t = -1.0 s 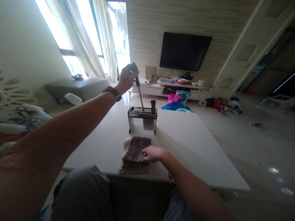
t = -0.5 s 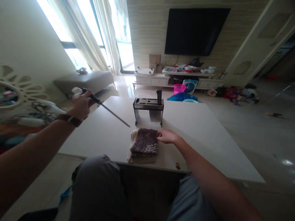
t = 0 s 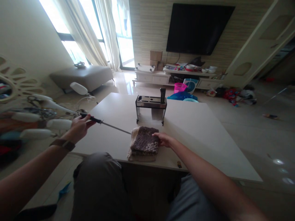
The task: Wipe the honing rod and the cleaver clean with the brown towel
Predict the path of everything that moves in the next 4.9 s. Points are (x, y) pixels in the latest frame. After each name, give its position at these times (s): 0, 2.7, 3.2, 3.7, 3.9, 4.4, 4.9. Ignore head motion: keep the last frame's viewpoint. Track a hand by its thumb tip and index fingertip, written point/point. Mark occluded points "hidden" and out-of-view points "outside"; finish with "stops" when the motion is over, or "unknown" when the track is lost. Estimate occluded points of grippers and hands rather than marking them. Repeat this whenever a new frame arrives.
honing rod with black handle: (105, 124) (167, 117) (172, 116) (158, 112) (158, 112) (170, 119) (165, 118)
brown fluffy towel: (144, 143) (172, 120) (165, 120) (167, 118) (165, 117) (165, 123) (166, 121)
left hand: (91, 116)/(90, 116) (160, 127)/(154, 135) (160, 128)/(156, 137) (154, 120)/(150, 131) (154, 119)/(150, 129) (159, 130)/(153, 138) (158, 126)/(152, 135)
right hand: (152, 134)/(153, 135) (170, 122)/(171, 123) (163, 120)/(165, 121) (172, 129)/(168, 120) (171, 124)/(168, 116) (163, 124)/(163, 124) (165, 121)/(165, 122)

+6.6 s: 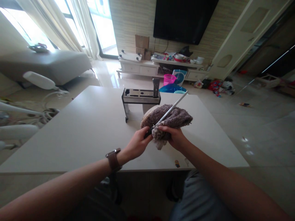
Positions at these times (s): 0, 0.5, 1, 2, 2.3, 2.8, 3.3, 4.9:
honing rod with black handle: (162, 118) (163, 118) (162, 119) (158, 119) (155, 118) (157, 118) (160, 121) (163, 126)
left hand: (154, 134)/(152, 137) (155, 135)/(152, 138) (155, 135)/(152, 138) (155, 132)/(150, 136) (155, 131)/(149, 133) (156, 133)/(150, 135) (156, 134)/(149, 140) (157, 141)/(148, 144)

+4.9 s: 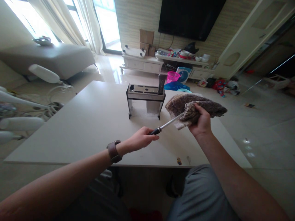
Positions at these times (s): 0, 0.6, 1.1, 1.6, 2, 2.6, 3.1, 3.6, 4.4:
honing rod with black handle: (168, 123) (164, 117) (169, 118) (166, 123) (168, 124) (166, 121) (168, 117) stops
brown fluffy towel: hidden (172, 120) (168, 122) (181, 113) (192, 110) (188, 110) (172, 120) stops
left hand: (161, 138)/(152, 141) (158, 135)/(150, 139) (160, 139)/(155, 139) (159, 139)/(152, 140) (161, 140)/(154, 142) (156, 128)/(149, 140) stops

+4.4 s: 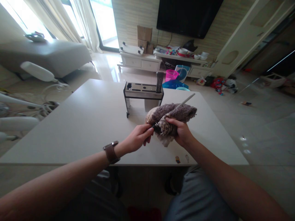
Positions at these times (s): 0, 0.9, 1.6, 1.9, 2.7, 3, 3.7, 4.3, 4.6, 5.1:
honing rod with black handle: (165, 116) (165, 117) (165, 117) (165, 117) (164, 117) (164, 117) (163, 117) (165, 116) (164, 121) (158, 113)
brown fluffy towel: (170, 119) (169, 120) (169, 120) (169, 121) (168, 121) (168, 121) (168, 121) (171, 118) (190, 107) (175, 111)
left hand: (155, 129)/(152, 137) (156, 129)/(152, 138) (156, 129)/(152, 138) (156, 129)/(152, 138) (156, 130)/(152, 138) (158, 133)/(152, 138) (157, 132)/(151, 138) (158, 132)/(151, 138) (157, 132)/(150, 138) (153, 126)/(146, 134)
right hand: (165, 119)/(165, 116) (164, 119)/(164, 117) (164, 119)/(164, 117) (165, 119)/(164, 118) (164, 119)/(164, 118) (164, 119)/(164, 118) (164, 119)/(164, 118) (166, 116)/(168, 113) (186, 103)/(190, 102) (169, 113)/(173, 110)

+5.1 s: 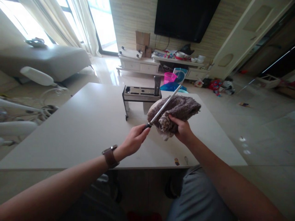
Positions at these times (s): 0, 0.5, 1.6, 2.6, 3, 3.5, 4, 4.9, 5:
honing rod with black handle: (156, 116) (145, 126) (151, 134) (161, 128) (160, 129) (161, 130) (162, 130) (160, 130) (160, 130)
brown fluffy towel: (173, 114) (162, 115) (168, 119) (181, 113) (179, 115) (179, 116) (180, 115) (176, 118) (175, 118)
left hand: (151, 128)/(145, 137) (149, 126)/(145, 135) (154, 137)/(150, 142) (154, 137)/(148, 142) (155, 138)/(148, 145) stops
right hand: (167, 115)/(170, 112) (178, 121)/(174, 108) (168, 120)/(167, 117) (182, 107)/(182, 106) (178, 109)/(178, 108) (177, 110)/(177, 109) (179, 110)/(181, 108) (174, 113)/(174, 111) (173, 113)/(174, 111)

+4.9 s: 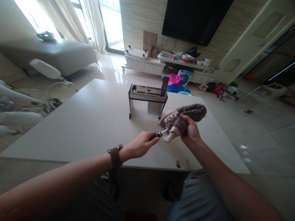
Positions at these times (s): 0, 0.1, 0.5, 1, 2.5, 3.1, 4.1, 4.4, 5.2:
honing rod with black handle: (165, 131) (164, 131) (164, 132) (163, 131) (162, 132) (162, 133) (161, 133) (159, 135) (165, 130)
brown fluffy towel: (181, 120) (181, 120) (180, 120) (178, 121) (177, 121) (176, 122) (176, 122) (174, 123) (182, 118)
right hand: (180, 114)/(180, 113) (179, 114)/(180, 113) (178, 115)/(179, 113) (177, 115)/(177, 113) (176, 116)/(175, 114) (175, 117)/(175, 114) (175, 117)/(174, 115) (173, 118)/(172, 116) (182, 113)/(181, 111)

